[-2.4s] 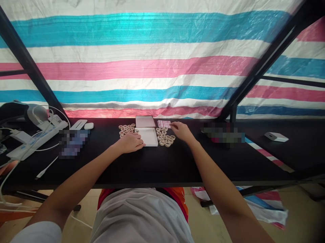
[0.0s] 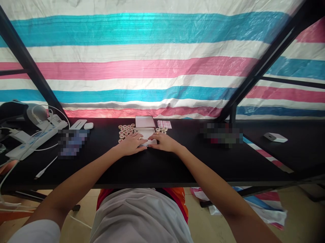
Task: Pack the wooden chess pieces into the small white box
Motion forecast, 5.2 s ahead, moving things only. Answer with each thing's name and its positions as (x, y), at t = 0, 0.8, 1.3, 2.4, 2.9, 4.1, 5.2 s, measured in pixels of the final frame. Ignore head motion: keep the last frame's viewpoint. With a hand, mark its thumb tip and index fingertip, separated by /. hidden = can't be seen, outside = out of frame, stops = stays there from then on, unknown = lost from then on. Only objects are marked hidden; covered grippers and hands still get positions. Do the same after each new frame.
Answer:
round wooden chess piece: hidden hidden (166, 129) (146, 141) hidden hidden hidden
round wooden chess piece: hidden hidden hidden hidden (165, 132) (167, 128) (146, 139)
left hand: (146, 147)/(147, 142) (146, 145)/(142, 144) (146, 146)/(144, 146) (144, 146)/(140, 148) (143, 145)/(142, 145) (143, 144)/(141, 141) (142, 144)/(138, 145)
right hand: (149, 146)/(148, 141) (152, 139)/(150, 136) (170, 131)/(165, 130) (150, 143)/(146, 144) (169, 131)/(164, 131) (166, 129)/(166, 128) (148, 141)/(148, 141)

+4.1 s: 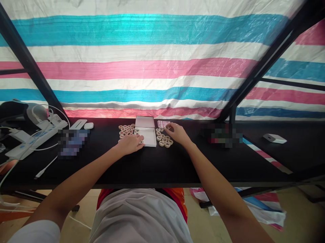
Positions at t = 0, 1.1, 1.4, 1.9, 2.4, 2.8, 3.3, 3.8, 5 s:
round wooden chess piece: (167, 128) (146, 139) (144, 138) hidden hidden hidden hidden hidden hidden
round wooden chess piece: hidden hidden hidden hidden (162, 131) (166, 130) (168, 127) (147, 140) hidden
left hand: (143, 144)/(141, 141) (142, 144)/(138, 145) (141, 144)/(138, 146) (140, 144)/(137, 145) (141, 144)/(141, 144) (141, 145)/(141, 145) (141, 145)/(140, 145) (143, 143)/(141, 145) (148, 154)/(144, 154)
right hand: (166, 130)/(165, 128) (148, 141)/(148, 142) (147, 146)/(147, 143) (146, 149)/(142, 142) (163, 129)/(159, 128) (167, 130)/(165, 130) (167, 129)/(166, 127) (148, 142)/(148, 140) (169, 126)/(161, 123)

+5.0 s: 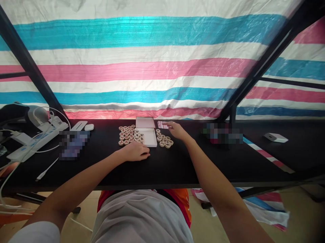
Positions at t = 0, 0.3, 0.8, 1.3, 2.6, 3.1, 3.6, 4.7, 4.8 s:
round wooden chess piece: (158, 131) (159, 130) (159, 125) (148, 133) hidden hidden hidden hidden hidden
round wooden chess piece: (158, 134) (158, 134) (158, 134) hidden hidden (159, 134) (159, 131) (147, 141) (146, 141)
right hand: (169, 127)/(161, 124) (164, 130)/(159, 131) (160, 126)/(159, 126) (148, 133)/(148, 133) (155, 130)/(148, 127) (161, 135)/(160, 133) (159, 131)/(159, 130) (147, 141)/(147, 142) (147, 142)/(147, 143)

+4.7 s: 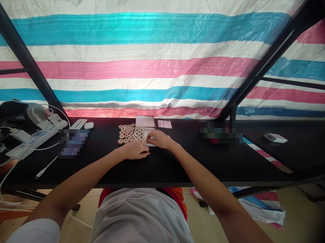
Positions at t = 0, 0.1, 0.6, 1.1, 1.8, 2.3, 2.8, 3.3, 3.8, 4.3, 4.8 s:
round wooden chess piece: (163, 136) (163, 136) (163, 136) (162, 133) (149, 132) (147, 138) (146, 138) hidden hidden hidden hidden
round wooden chess piece: (159, 138) (159, 138) (159, 138) (159, 138) (159, 138) (159, 138) (159, 138) (159, 132) (152, 131) (147, 133) hidden
left hand: (148, 154)/(144, 154) (148, 154)/(144, 154) (149, 153)/(145, 154) (148, 153)/(145, 154) (148, 153)/(145, 154) (148, 153)/(145, 154) (148, 153)/(145, 154) (149, 147)/(150, 143) (146, 146)/(148, 141) (150, 154)/(152, 151) (149, 155)/(151, 154)
right hand: (147, 140)/(147, 141) (147, 141)/(146, 142) (163, 131)/(161, 130) (162, 134)/(161, 133) (152, 134)/(147, 131) (149, 139)/(147, 139) (163, 135)/(161, 133) (159, 133)/(159, 131) (151, 134)/(150, 133) (148, 135)/(147, 135) (165, 135)/(164, 133)

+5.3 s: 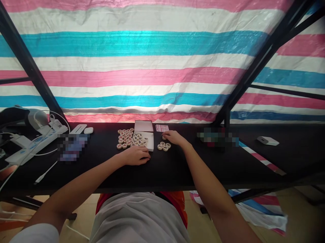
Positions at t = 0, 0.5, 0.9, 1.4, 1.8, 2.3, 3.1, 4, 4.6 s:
round wooden chess piece: (164, 138) (159, 130) (148, 135) (149, 136) hidden hidden hidden hidden hidden
round wooden chess piece: (160, 147) (160, 147) (160, 147) (160, 147) (160, 147) (160, 147) (157, 137) (148, 135) hidden
round wooden chess piece: (162, 144) (162, 144) (162, 144) (162, 144) (162, 144) (162, 144) (162, 144) (162, 144) (161, 137)
right hand: (164, 136)/(162, 137) (158, 132)/(158, 131) (149, 136)/(149, 136) (151, 137)/(150, 135) (152, 136)/(148, 134) (163, 148)/(160, 137) (157, 139)/(156, 138) (159, 133)/(157, 133) (160, 138)/(160, 137)

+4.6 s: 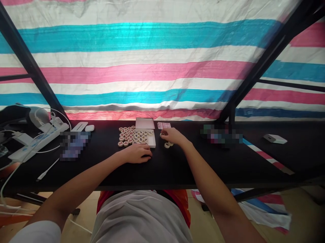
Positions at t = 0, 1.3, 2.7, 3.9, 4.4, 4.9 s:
round wooden chess piece: (162, 135) (152, 133) hidden hidden hidden hidden
round wooden chess piece: hidden (171, 143) (154, 136) hidden hidden hidden
round wooden chess piece: (167, 145) (167, 145) (167, 145) (153, 140) (152, 143) (152, 143)
left hand: (150, 158)/(151, 158) (150, 158)/(151, 158) (150, 158)/(151, 157) (149, 153)/(150, 154) (123, 131)/(124, 128) (117, 130)/(118, 129)
right hand: (162, 135)/(162, 134) (170, 147)/(165, 139) (155, 137)/(154, 133) (152, 139)/(150, 140) (154, 137)/(153, 136) (154, 137)/(152, 136)

